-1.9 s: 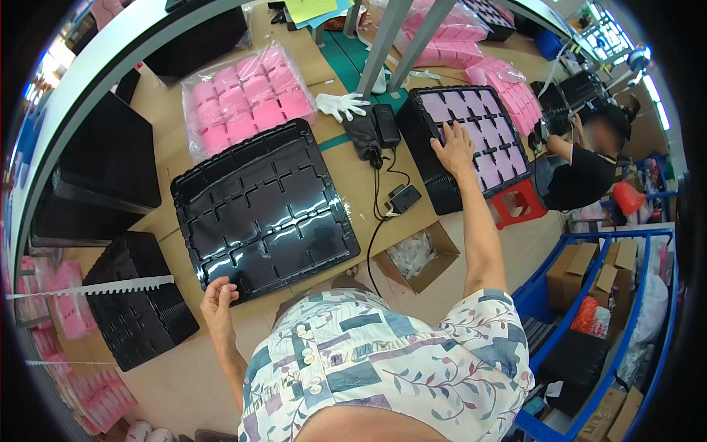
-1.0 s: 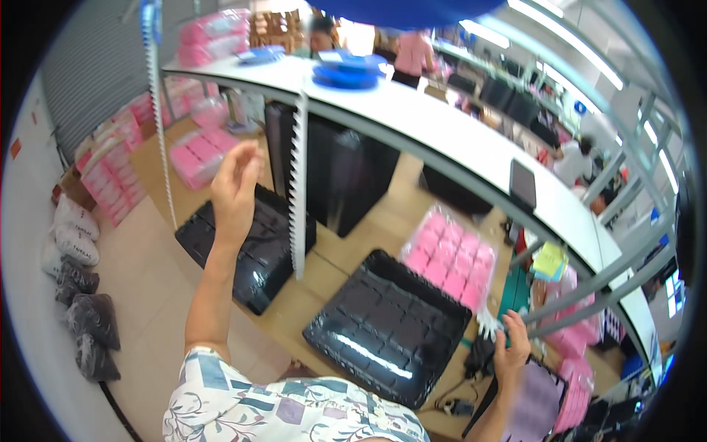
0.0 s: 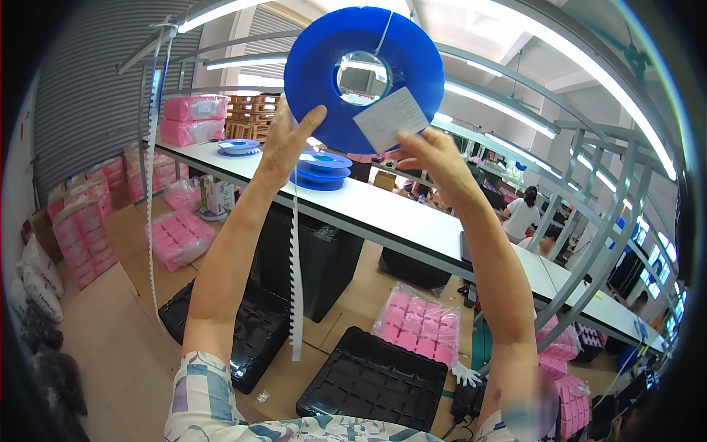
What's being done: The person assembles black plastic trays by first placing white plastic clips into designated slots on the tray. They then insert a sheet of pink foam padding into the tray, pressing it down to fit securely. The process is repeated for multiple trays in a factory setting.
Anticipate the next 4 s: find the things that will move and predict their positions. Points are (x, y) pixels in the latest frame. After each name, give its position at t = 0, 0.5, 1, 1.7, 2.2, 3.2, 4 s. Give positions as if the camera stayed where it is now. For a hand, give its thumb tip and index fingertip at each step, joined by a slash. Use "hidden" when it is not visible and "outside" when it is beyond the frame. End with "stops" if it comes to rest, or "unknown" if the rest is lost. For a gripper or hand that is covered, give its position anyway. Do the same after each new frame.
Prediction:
blue reel with paper label: (363, 80) (367, 84) (387, 82) (390, 91) (365, 78) (380, 84) (386, 88)
short white notched strip: (295, 271) (259, 253) (300, 249) (286, 260) (284, 260) (316, 149) (308, 214)
left hand: (325, 108)/(310, 96) (315, 113)/(299, 93) (311, 136)/(292, 115) (325, 174)/(303, 150) (323, 156)/(325, 133) (341, 169)/(309, 136) (347, 117)/(340, 98)
right hand: (403, 135)/(395, 139) (421, 72)/(416, 78) (451, 56)/(432, 61) (419, 117)/(405, 123) (368, 134)/(356, 141) (379, 137)/(378, 135) (463, 104)/(432, 115)

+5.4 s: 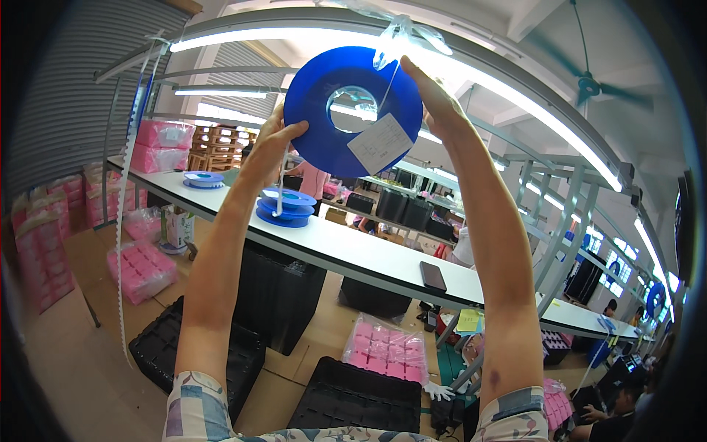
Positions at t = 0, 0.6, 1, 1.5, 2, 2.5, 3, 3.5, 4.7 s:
blue reel with paper label: (353, 112) (393, 118) (380, 129) (429, 130) (475, 172) (481, 178) stops
short white notched strip: (281, 188) (311, 194) (329, 198) (350, 202) (407, 229) (391, 243) stops
long white notched strip of tabs: (119, 238) (119, 238) (119, 238) (119, 238) (119, 238) (116, 186) (123, 196) (118, 175) (110, 194)
left hand: (307, 122)/(306, 102) (349, 103)/(355, 76) (334, 133)/(336, 118) (391, 125)/(389, 113) (440, 171)/(416, 139) (154, 163)/(136, 146) (146, 181)/(142, 173) (142, 178)/(141, 168) (139, 118)/(144, 116)
right hand: (404, 62)/(393, 82) (447, 42)/(472, 59) (407, 25)/(427, 22) (484, 35)/(491, 37) (510, 66)/(517, 49) (237, 217)/(250, 212) (155, 68)/(160, 64) (147, 55)/(151, 55) (161, 52)/(163, 43)

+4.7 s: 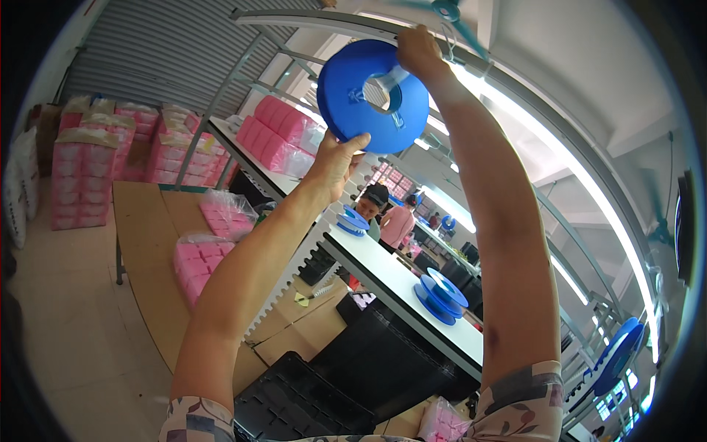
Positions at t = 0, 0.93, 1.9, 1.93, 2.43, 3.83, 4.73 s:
blue reel: (373, 96) (391, 92) (488, 155) (488, 159) (478, 210) hidden hidden
long white notched strip of tabs: (306, 245) (299, 218) (412, 324) (412, 326) (381, 347) (373, 419) (371, 437)
left hand: (369, 131)/(360, 125) (356, 66)/(354, 73) (449, 124)/(429, 123) (451, 128)/(430, 126) (391, 212)/(404, 225) (371, 437)/(372, 429) outside
right hand: (401, 48)/(403, 37) (452, 46)/(454, 35) (510, 72)/(525, 76) (513, 72)/(527, 75) unknown

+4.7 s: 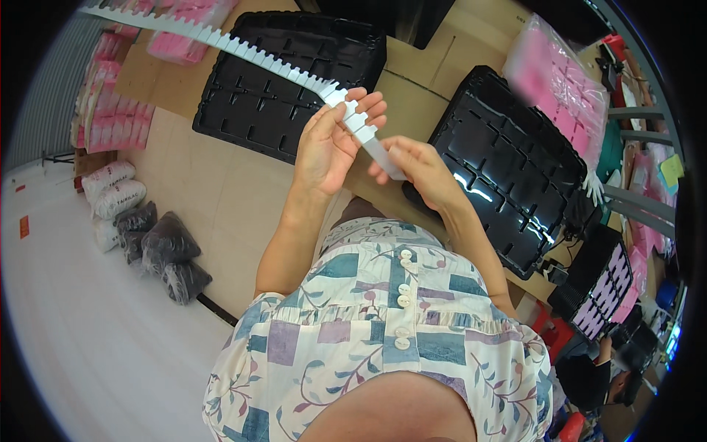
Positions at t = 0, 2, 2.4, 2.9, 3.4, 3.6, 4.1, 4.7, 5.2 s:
long white notched strip of tabs: (282, 70) (344, 100) (360, 98) (365, 102) (370, 109) (372, 113) (357, 99) (336, 103) (334, 84)
small white tab: hidden (441, 183) (435, 184) (437, 185) (437, 190) (478, 181) hidden hidden hidden
small white tab: hidden hidden hidden hidden hidden hidden hidden (436, 185) (442, 165)
left hand: (345, 105)/(364, 91) (401, 196)/(409, 189) (413, 185)/(418, 178) (413, 187)/(418, 180) (413, 188)/(419, 183) (415, 185)/(422, 183) (428, 183)/(425, 182) (435, 175)/(433, 180) (436, 158)/(445, 160)
right hand: (385, 152)/(373, 156) (447, 182)/(452, 182) (441, 183)/(446, 182) (446, 182)/(449, 182) (447, 195)/(449, 193) (480, 179)/(478, 181) (443, 186)/(441, 184) (446, 197)/(447, 191) (446, 170)/(449, 175)

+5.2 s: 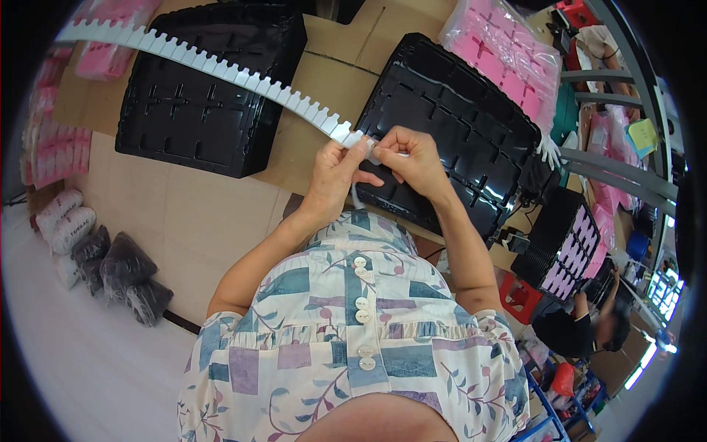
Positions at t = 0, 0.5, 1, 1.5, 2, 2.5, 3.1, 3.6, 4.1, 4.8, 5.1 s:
long white notched strip of tabs: (243, 77) (243, 78) (251, 69) (260, 59) (258, 63) (248, 87) (316, 50) (259, 78) (289, 64) (340, 93) (322, 104)
small white tab: (372, 147) (415, 81) (425, 61) (422, 60) (432, 82) (443, 110) hidden hidden hidden hidden hidden
small white tab: hidden hidden hidden hidden hidden hidden (392, 144) (404, 144) (422, 160) (519, 142) (512, 133)
left hand: (364, 141)/(375, 141) (367, 149)/(373, 154) (364, 164)/(373, 167) (365, 166)/(373, 168) (365, 164)/(374, 167) (357, 158)/(363, 156) (388, 142)/(387, 127) (397, 148)/(400, 148) (414, 149)/(419, 155) (438, 198)/(436, 211) (431, 193)/(429, 206)
right hand: (377, 152)/(382, 156) (423, 87)/(423, 89) (429, 57)/(435, 59) (427, 56)/(432, 55) (421, 62)/(427, 58) (444, 106)/(449, 112) (401, 146)/(400, 143) (411, 151)/(411, 147) (431, 159)/(433, 155) (527, 143)/(526, 144) (518, 132)/(520, 132)

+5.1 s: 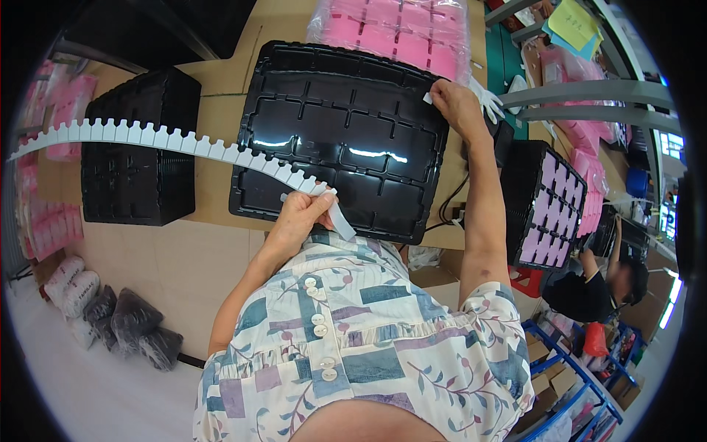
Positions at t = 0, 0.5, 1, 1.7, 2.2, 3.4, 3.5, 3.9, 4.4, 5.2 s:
long white notched strip of tabs: (199, 147) (199, 146) (194, 148) (174, 151) (193, 160) (209, 165) (207, 181) (210, 178) (208, 178) (92, 169)
small white tab: hidden hidden hidden (333, 170) (347, 169) (404, 215) (401, 213) (402, 210) hidden hidden
left hand: (331, 194)/(339, 207) (328, 190)/(337, 202) (334, 178)/(335, 176) (329, 167)/(337, 178) (335, 163)/(351, 170) (330, 199)/(332, 211) (334, 200)/(337, 210) (336, 199)/(337, 206) (327, 199)/(332, 203) (328, 90)/(322, 86)
right hand: (434, 95)/(437, 94) (426, 97)/(432, 95) (393, 157)/(395, 159) (343, 174)/(348, 170) (357, 170)/(363, 169) (408, 212)/(414, 209) (405, 207)/(410, 202) (409, 207)/(414, 205) (398, 223)/(404, 224) (446, 258)/(449, 258)

